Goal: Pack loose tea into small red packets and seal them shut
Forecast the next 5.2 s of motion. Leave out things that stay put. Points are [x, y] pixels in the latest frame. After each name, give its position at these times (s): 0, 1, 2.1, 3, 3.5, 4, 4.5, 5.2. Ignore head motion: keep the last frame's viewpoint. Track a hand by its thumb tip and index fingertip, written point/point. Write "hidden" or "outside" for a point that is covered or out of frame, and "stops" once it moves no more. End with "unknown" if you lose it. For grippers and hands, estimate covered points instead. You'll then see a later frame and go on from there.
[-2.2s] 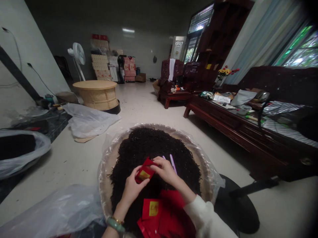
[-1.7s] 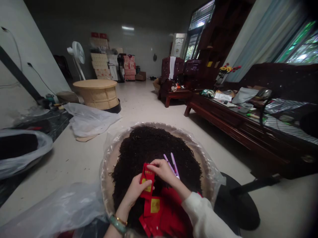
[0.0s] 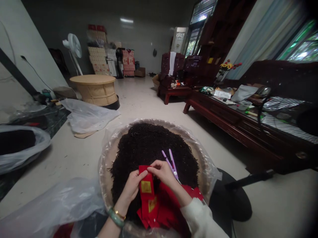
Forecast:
red tea packet with gold label: [146, 182] [144, 184] [146, 189] [146, 192] [147, 193] [148, 192] [146, 192] [145, 191]
purple handheld heat sealer: [171, 164] [169, 159] [154, 172] [155, 172] [153, 173] [154, 173] [155, 172] [155, 171]
left hand: [150, 172]/[151, 172] [150, 175]/[150, 172] [154, 179]/[153, 170] [156, 182]/[155, 179] [157, 182]/[156, 179] [148, 169]/[151, 170] [145, 167]/[154, 175] [145, 166]/[153, 175]
right hand: [147, 168]/[149, 171] [168, 162]/[168, 157] [152, 177]/[152, 176] [151, 175]/[153, 178] [150, 175]/[152, 179] [150, 176]/[152, 179] [151, 174]/[155, 180] [153, 172]/[154, 175]

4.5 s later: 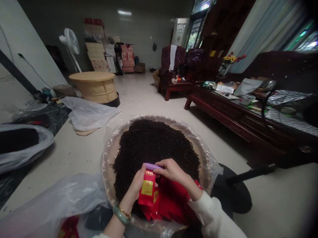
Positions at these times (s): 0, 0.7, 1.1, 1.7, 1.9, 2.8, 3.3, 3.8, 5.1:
red tea packet with gold label: [148, 187] [146, 186] [147, 186] [149, 174] [139, 173] [108, 235] [108, 235] [108, 235] hidden
red tea packet with gold label: [157, 196] [157, 196] [157, 196] [157, 196] [157, 196] [155, 169] [157, 172] [154, 178] [143, 182]
purple handheld heat sealer: [156, 168] [156, 166] [161, 162] stops
left hand: [146, 163]/[155, 171] [146, 162]/[154, 170] [148, 164]/[151, 169] [139, 162]/[152, 168] [139, 165]/[146, 166] [146, 169]/[146, 168] [121, 183]/[122, 183] [113, 197]/[114, 191] [141, 181]/[141, 173]
right hand: [152, 170]/[156, 175] [154, 167]/[155, 170] [159, 162]/[160, 159] [154, 159]/[157, 163] [151, 158]/[150, 159] [155, 161]/[151, 162] [156, 162]/[152, 162] [153, 166]/[150, 168] [148, 173]/[144, 168]

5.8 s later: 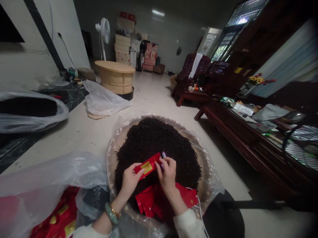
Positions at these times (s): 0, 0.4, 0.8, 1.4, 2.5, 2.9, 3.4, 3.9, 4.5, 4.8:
red tea packet with gold label: [148, 167] [143, 169] [144, 170] [144, 169] [134, 166] [132, 166] [138, 168] [146, 171] [145, 172] [142, 171]
left hand: [145, 169]/[142, 165] [136, 163]/[137, 165] [135, 162]/[137, 165] [139, 172]/[139, 160] [132, 170]/[133, 160] [132, 169]/[130, 161] [137, 171]/[138, 162] [141, 176]/[146, 165] [137, 176]/[144, 165] [137, 175]/[145, 163]
right hand: [158, 162]/[157, 158] [149, 169]/[148, 169] [149, 169]/[142, 168] [152, 165]/[141, 168] [153, 164]/[156, 153] [144, 160]/[141, 156] [143, 163]/[143, 166] [144, 170]/[142, 177] [148, 165]/[136, 172] unknown

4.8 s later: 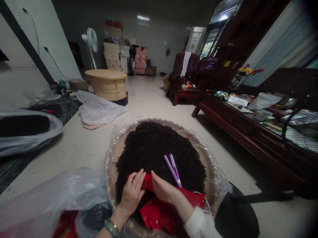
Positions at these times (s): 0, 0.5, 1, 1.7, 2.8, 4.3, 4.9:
red tea packet with gold label: [144, 182] [138, 176] [137, 170] [130, 179] [125, 177] hidden [145, 156]
left hand: [139, 186]/[146, 172] [135, 179]/[136, 167] [132, 172]/[136, 160] [125, 172]/[135, 167] [130, 173]/[128, 176] [145, 162]/[151, 161] [149, 158]/[150, 145]

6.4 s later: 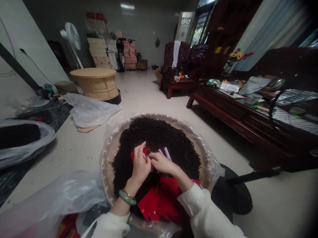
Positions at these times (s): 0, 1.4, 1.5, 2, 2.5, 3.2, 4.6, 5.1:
red tea packet with gold label: [140, 155] [141, 167] [141, 167] [144, 169] [145, 176] [147, 175] [145, 175] [147, 179]
purple handheld heat sealer: [166, 157] [166, 157] [166, 157] [166, 157] [166, 157] [166, 157] [162, 156] [156, 163]
left hand: [145, 157]/[145, 142] [146, 172]/[142, 163] [146, 172]/[143, 163] [147, 182]/[145, 169] [150, 173]/[147, 168] [152, 171]/[151, 167] [153, 171]/[151, 167] [147, 162]/[154, 168]
right hand: [152, 162]/[148, 165] [142, 167]/[140, 160] [142, 167]/[140, 160] [146, 156]/[148, 162] [145, 165]/[149, 168] [141, 162]/[144, 156] [162, 160]/[160, 155] [155, 164]/[152, 163]

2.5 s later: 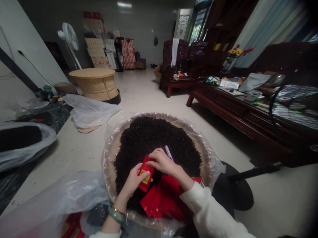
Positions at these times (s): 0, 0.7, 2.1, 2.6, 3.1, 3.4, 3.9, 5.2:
red tea packet with gold label: [146, 174] [149, 173] [146, 173] [149, 177] [149, 178] [148, 178] [148, 179] [147, 183]
purple handheld heat sealer: [169, 155] [169, 155] [163, 154] [157, 161] [157, 161] [157, 161] [158, 161] [157, 164]
left hand: [151, 171]/[149, 166] [153, 169]/[152, 165] [154, 169]/[152, 165] [148, 161]/[155, 166] [143, 158]/[155, 166] [143, 158]/[155, 165] [142, 157]/[156, 168] [150, 161]/[152, 161]
right hand: [146, 163]/[150, 166] [142, 161]/[145, 154] [163, 158]/[160, 153] [156, 163]/[153, 161] [156, 163]/[153, 160] [156, 162]/[153, 161] [156, 163]/[153, 161] [153, 166]/[153, 164]

